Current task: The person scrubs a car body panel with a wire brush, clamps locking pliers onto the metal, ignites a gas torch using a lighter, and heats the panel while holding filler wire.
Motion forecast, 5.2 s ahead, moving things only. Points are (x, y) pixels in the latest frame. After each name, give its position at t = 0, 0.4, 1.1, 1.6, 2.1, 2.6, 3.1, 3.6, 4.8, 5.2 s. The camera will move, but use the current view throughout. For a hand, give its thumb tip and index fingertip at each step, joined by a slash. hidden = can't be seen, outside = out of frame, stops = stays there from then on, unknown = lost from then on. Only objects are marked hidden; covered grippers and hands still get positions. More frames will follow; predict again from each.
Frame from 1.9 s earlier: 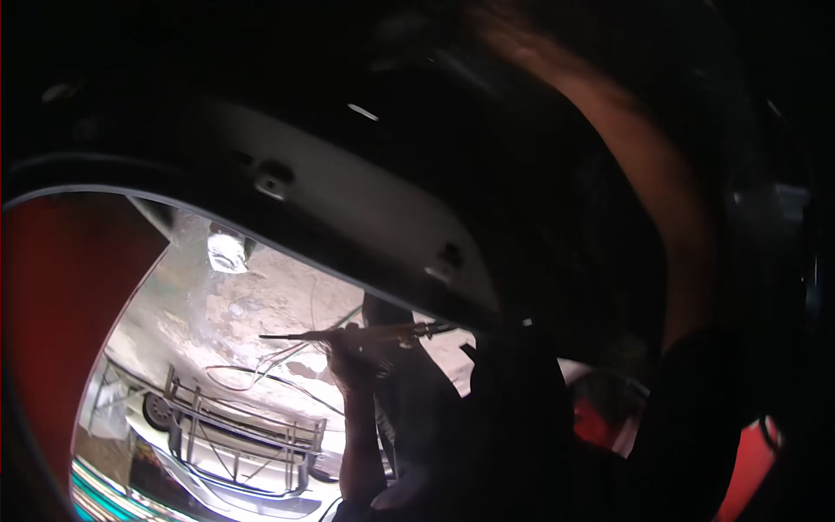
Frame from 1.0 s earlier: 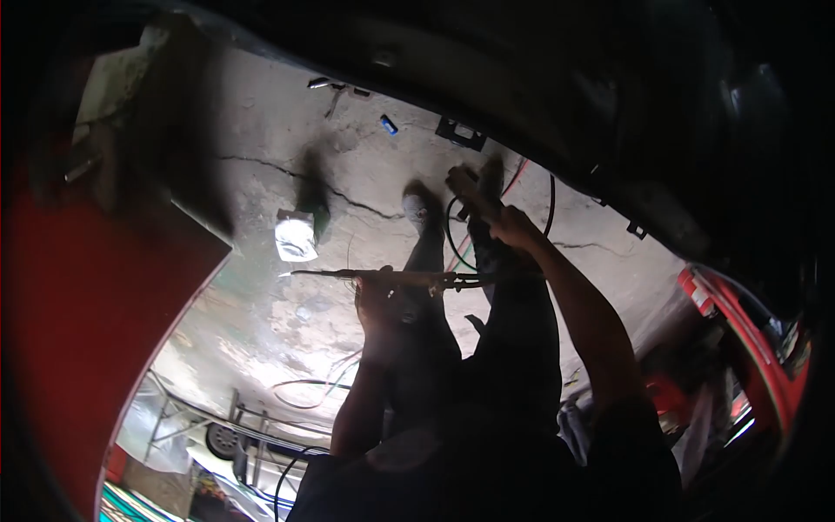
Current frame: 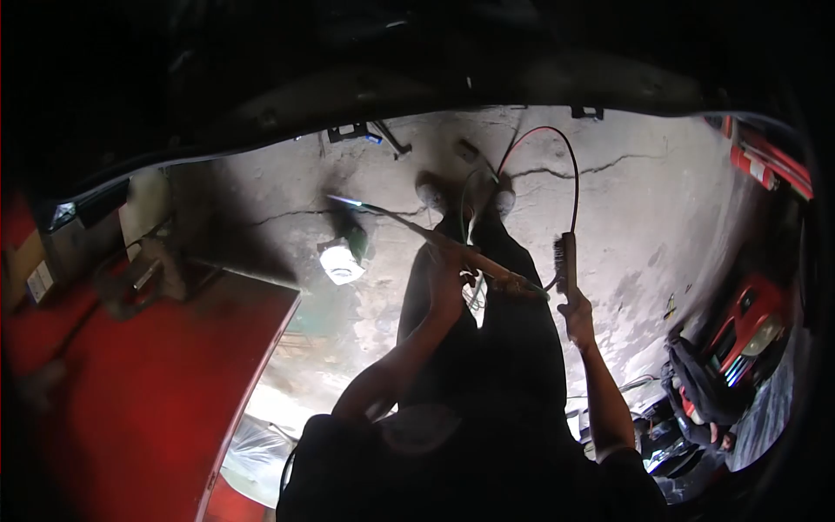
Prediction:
brass gas torch with hoses: (450, 248) (503, 279) (527, 289) (491, 265) (437, 234) (416, 201) (395, 208) (385, 198) (404, 190) (395, 189)
wooden wire brush: (568, 271) (561, 307) (569, 341) (409, 373) (455, 317) (492, 210) (443, 119) (356, 39) stops
small bundle of filler wire: (467, 271) (507, 318) (518, 336) (473, 287) (418, 249) (393, 227) (374, 210) hidden hidden hidden
left hand: (458, 252)/(468, 251) (516, 305)/(518, 295) (538, 315)/(546, 305) (494, 281)/(489, 276) (443, 241)/(436, 242) (416, 203)/(411, 207) (403, 206)/(400, 208) (384, 223)/(391, 212) (395, 203)/(396, 204) (388, 201)/(390, 200)
right hand: (560, 303)/(561, 285) (540, 326)/(549, 310) (548, 358)/(560, 334) (409, 392)/(412, 390) (444, 333)/(440, 327) (475, 240)/(475, 234) (393, 189)/(402, 176) (305, 125)/(310, 115) (290, 117)/(294, 104) (296, 121)/(306, 104)

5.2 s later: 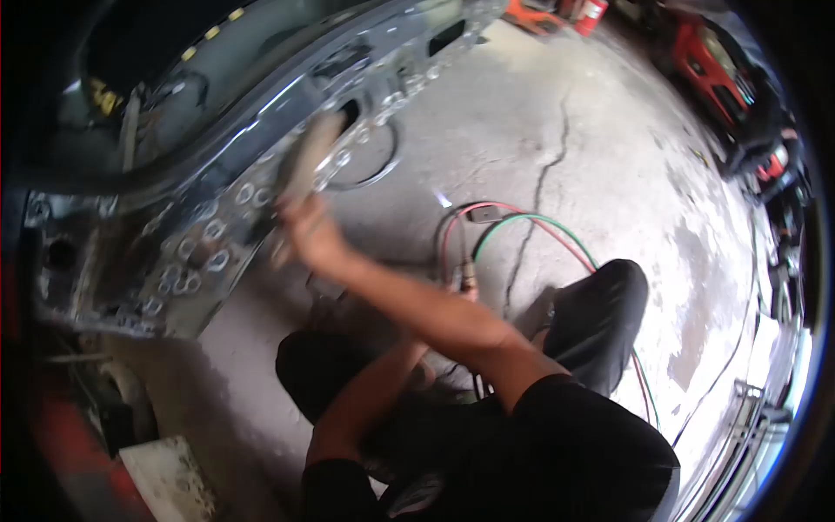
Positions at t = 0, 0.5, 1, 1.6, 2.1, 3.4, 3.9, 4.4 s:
brass gas torch with hoses: (468, 278) (467, 305) (482, 287) (502, 263) (531, 272) (598, 274) (675, 215) (674, 202)
wooden wire brush: (307, 170) (360, 191) (500, 271) (461, 171) stops
small bundle of filler wire: hidden (445, 318) (436, 301) (431, 266) (437, 247) (495, 225) (403, 162) (430, 240)
left hand: (475, 297)/(474, 298) (471, 290)/(470, 291) (486, 289)/(485, 299) (507, 254)/(506, 263) (538, 258)/(535, 265) (529, 237)/(527, 247) (449, 217)/(428, 196) (461, 253)/(442, 229)
right hand: (285, 194)/(289, 189) (379, 221)/(373, 213) (511, 286)/(517, 285) (497, 404)/(488, 392) (437, 451)/(418, 444) (572, 329)/(570, 312) (657, 251)/(645, 239) (670, 228)/(660, 225)

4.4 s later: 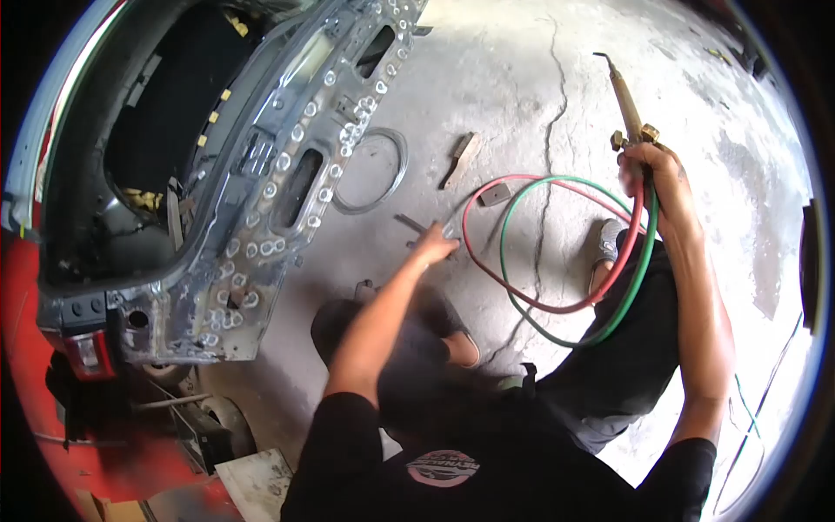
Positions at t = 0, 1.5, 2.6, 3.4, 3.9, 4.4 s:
brass gas torch with hoses: (628, 111) hidden (575, 47) (532, 72) (538, 66) (575, 56)
small bundle of filler wire: (451, 235) (471, 200) stops
locking C-clamp pliers: (368, 290) (368, 290) (368, 290) (368, 290) (358, 274) (345, 252)
left hand: (456, 243)/(438, 225) (477, 332)/(471, 336) (446, 354)/(440, 358) (390, 334)/(373, 341) (382, 325)/(373, 334) (348, 277)/(339, 283)
right hand: (634, 148)/(623, 150) (565, 96)/(564, 105) (587, 58)/(582, 69) (538, 77)/(546, 93) (554, 68)/(562, 94) (595, 71)/(596, 94)

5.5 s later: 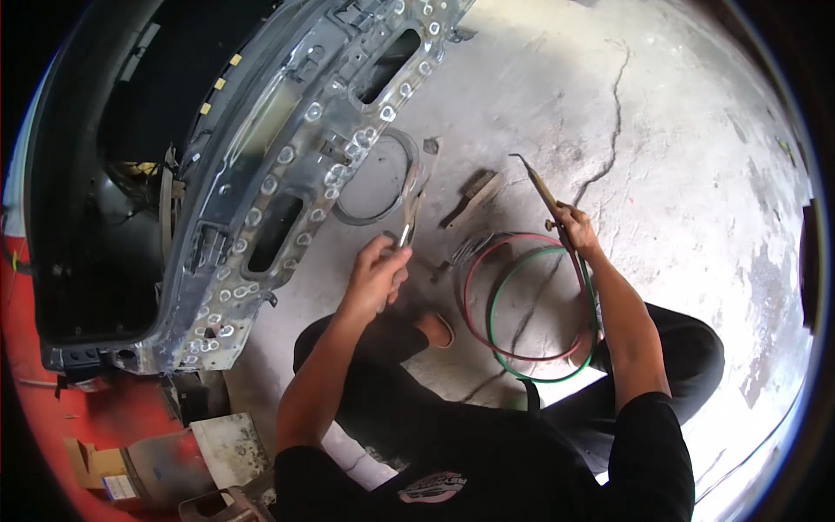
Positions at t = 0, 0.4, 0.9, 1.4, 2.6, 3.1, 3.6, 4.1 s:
locking C-clamp pliers: (416, 196) (420, 204) (403, 170) (438, 173) (395, 99) (382, 104) (374, 106) (375, 107)
left hand: (409, 248)/(404, 256) (415, 247)/(411, 254) (410, 222)/(407, 228) (417, 238)/(418, 228) (396, 136)/(389, 128) (387, 147)/(379, 141) (382, 143)/(386, 144) (385, 138)/(394, 145)
right hand: (560, 218)/(557, 205) (579, 227)/(577, 240) (459, 218)/(458, 192) (427, 202)/(417, 206) (410, 69)/(390, 98) (391, 114)/(375, 115) (378, 116)/(372, 126) (383, 117)/(383, 126)

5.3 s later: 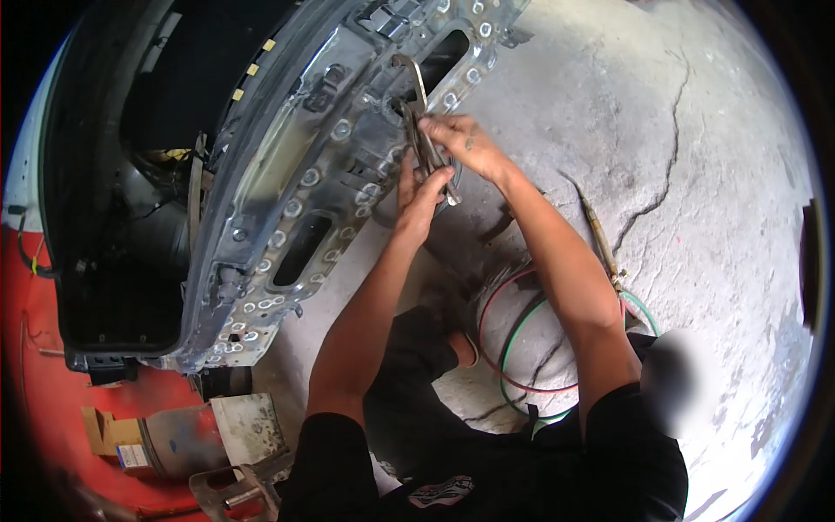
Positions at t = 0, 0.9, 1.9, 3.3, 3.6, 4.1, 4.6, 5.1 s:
left hand: (447, 170)/(415, 149) (443, 170)/(411, 148) (434, 175)/(412, 151) (423, 178)/(414, 154) stops
right hand: (427, 124)/(427, 113) (445, 105)/(425, 82) (424, 81)/(429, 70) (442, 124)/(422, 92) (450, 115)/(450, 84) (425, 66)/(434, 78) (436, 78)/(434, 77) (410, 79)/(423, 85)

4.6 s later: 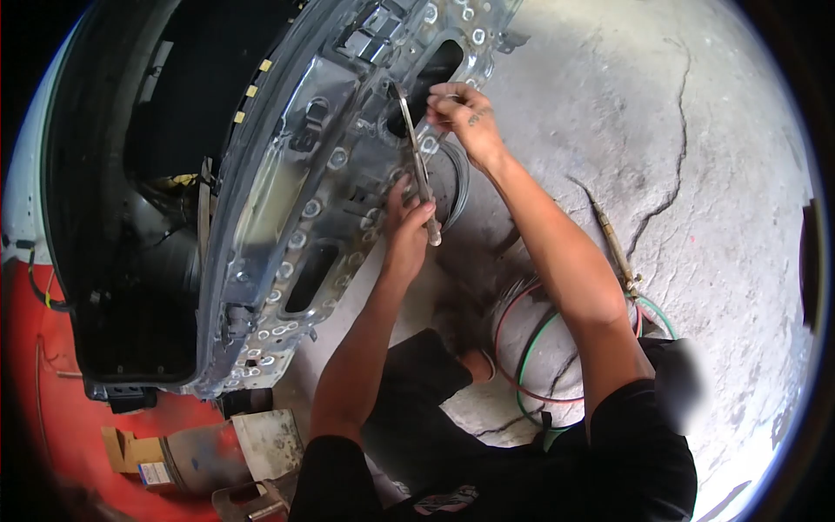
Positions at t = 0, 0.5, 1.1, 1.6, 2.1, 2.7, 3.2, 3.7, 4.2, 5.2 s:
locking C-clamp pliers: (416, 154) (415, 155) (414, 156) (411, 156) (419, 148) (411, 142) (430, 138) (434, 149) (470, 274) (480, 313)
left hand: (424, 206)/(410, 178) (429, 206)/(415, 177) (423, 200)/(410, 174) (425, 201)/(408, 177) (434, 195)/(422, 178) (442, 185)/(419, 167) (468, 196)/(432, 169) (452, 216)/(434, 187) (443, 216)/(422, 202) (470, 248)/(475, 217)
right hand: (430, 96)/(429, 94) (403, 99)/(418, 105) (429, 116)/(428, 113) (400, 96)/(409, 112) (421, 162)/(422, 167) (419, 157)/(414, 164) (447, 162)/(435, 160) (458, 130)/(436, 162) (490, 290)/(464, 296) (502, 330)/(470, 339)

